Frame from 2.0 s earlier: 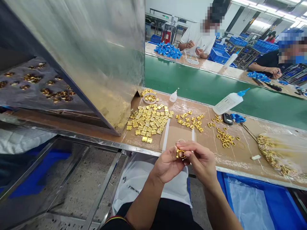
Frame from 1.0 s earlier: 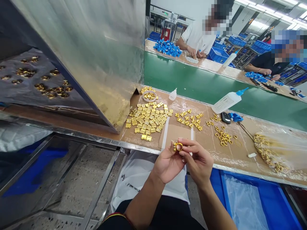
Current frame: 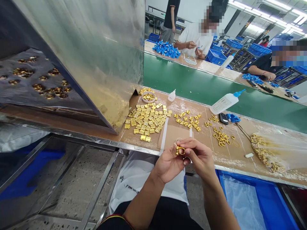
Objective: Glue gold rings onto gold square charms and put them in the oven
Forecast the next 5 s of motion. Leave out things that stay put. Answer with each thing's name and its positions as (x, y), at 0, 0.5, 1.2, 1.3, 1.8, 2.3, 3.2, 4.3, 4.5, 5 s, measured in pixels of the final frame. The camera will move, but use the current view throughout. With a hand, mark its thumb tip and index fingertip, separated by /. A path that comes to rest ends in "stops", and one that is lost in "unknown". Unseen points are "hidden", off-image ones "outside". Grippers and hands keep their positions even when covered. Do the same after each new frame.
gold square charm with ring: (180, 151) (179, 148) (181, 152) (181, 152) (179, 151) (177, 152) (176, 152) (176, 161) stops
left hand: (182, 143)/(180, 151) (182, 140)/(180, 147) (181, 145)/(181, 150) (181, 143)/(182, 149) (180, 144)/(182, 147) (179, 146)/(179, 148) (177, 147)/(178, 147) (174, 159)/(179, 162) (174, 159)/(179, 162) (177, 157)/(177, 163)
right hand: (185, 148)/(180, 149) (184, 146)/(179, 148) (186, 149)/(180, 152) (186, 148)/(179, 150) (183, 147)/(178, 150) (182, 151)/(177, 151) (181, 152)/(177, 153) (172, 167)/(170, 156) (173, 165)/(170, 157) (181, 161)/(178, 162)

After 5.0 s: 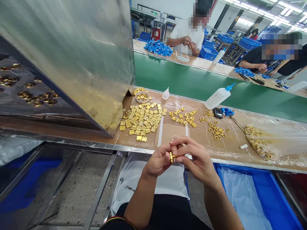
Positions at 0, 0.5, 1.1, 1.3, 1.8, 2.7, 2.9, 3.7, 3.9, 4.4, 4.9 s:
gold square charm with ring: (172, 157) (171, 156) (169, 152) (168, 151) (167, 146) (167, 160) (163, 176) (158, 146) (159, 142) (163, 148) (165, 179)
left hand: (170, 154)/(173, 160) (169, 151)/(170, 160) (166, 145)/(168, 157) (165, 144)/(168, 155) (165, 138)/(164, 150) (165, 146)/(167, 160) (164, 165)/(164, 168) (155, 143)/(156, 148) (155, 139)/(158, 145) (161, 145)/(162, 145) (164, 176)/(164, 170)
right hand: (175, 157)/(173, 159) (177, 155)/(174, 157) (175, 152)/(173, 154) (172, 151)/(172, 157) (172, 147)/(169, 151) (170, 164)/(168, 162) (161, 181)/(155, 174) (155, 150)/(152, 141) (157, 144)/(153, 137) (159, 153)/(157, 145) (160, 192)/(158, 177)

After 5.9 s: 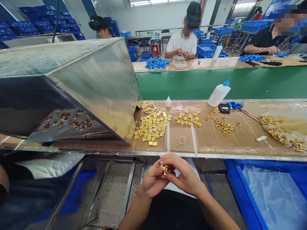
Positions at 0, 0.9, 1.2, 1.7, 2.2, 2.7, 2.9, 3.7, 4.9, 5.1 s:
gold square charm with ring: (166, 170) (162, 155) (163, 150) (165, 148) (165, 147) (205, 132) (202, 128) stops
gold square charm: (151, 143) (151, 143) (151, 143) (151, 143) (151, 143) (151, 143) (151, 143) hidden (172, 144) (172, 144)
left hand: (164, 166)/(167, 163) (159, 152)/(165, 159) (161, 146)/(165, 156) (167, 143)/(165, 151) (164, 144)/(168, 150) (152, 146)/(153, 150) (150, 146)/(150, 150) (151, 142)/(154, 140) (174, 147)/(172, 144) (174, 147)/(173, 144)
right hand: (162, 174)/(159, 167) (160, 158)/(157, 154) (162, 154)/(159, 148) (163, 152)/(160, 145) (163, 150)/(160, 144) (199, 132)/(202, 132) (199, 127)/(202, 129) (206, 135)/(206, 134) (184, 138)/(180, 140) (186, 137)/(182, 140)

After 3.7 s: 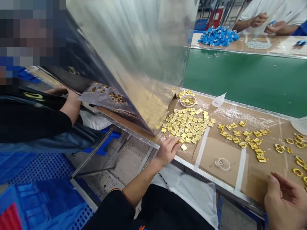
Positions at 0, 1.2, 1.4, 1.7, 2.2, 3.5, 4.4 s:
thin wooden toothpick: (226, 165) (226, 162) (228, 164) (229, 164) (233, 164) (214, 167) (214, 166)
left hand: (180, 144)/(183, 143) (208, 165)/(207, 160) (208, 166)/(207, 160) (209, 168)/(208, 163) (209, 167)/(209, 162) (211, 170)/(209, 165) (211, 170)/(209, 164)
right hand: (270, 176)/(268, 173) (227, 162)/(220, 161) (232, 163)/(225, 163) (235, 162)/(229, 165) (240, 161)/(232, 162) (218, 166)/(214, 165) (218, 165)/(213, 165)

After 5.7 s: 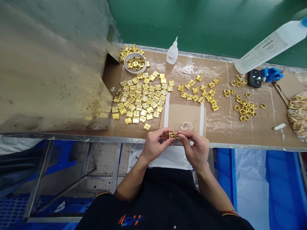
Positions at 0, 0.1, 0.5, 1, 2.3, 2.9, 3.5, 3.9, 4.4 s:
thin wooden toothpick: (177, 135) (177, 135) (177, 136) (190, 126) (179, 135) (178, 136) stops
right hand: (179, 133)/(176, 136) (180, 133)/(176, 136) (180, 134)/(177, 135) (192, 124)/(188, 127) (185, 134)/(181, 135) (180, 134)/(177, 136) stops

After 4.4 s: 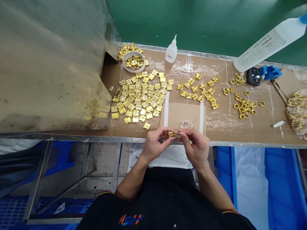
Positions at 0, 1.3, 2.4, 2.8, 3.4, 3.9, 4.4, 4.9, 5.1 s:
thin wooden toothpick: (177, 134) (177, 134) (192, 124) (189, 124) (193, 123) (181, 134) (177, 135) stops
right hand: (179, 132)/(177, 135) (179, 132)/(178, 136) (196, 123)/(194, 127) (191, 122)/(187, 125) (198, 120)/(196, 122) (189, 131)/(188, 135) (181, 131)/(180, 135) (178, 133)/(177, 135) (178, 133)/(177, 135)

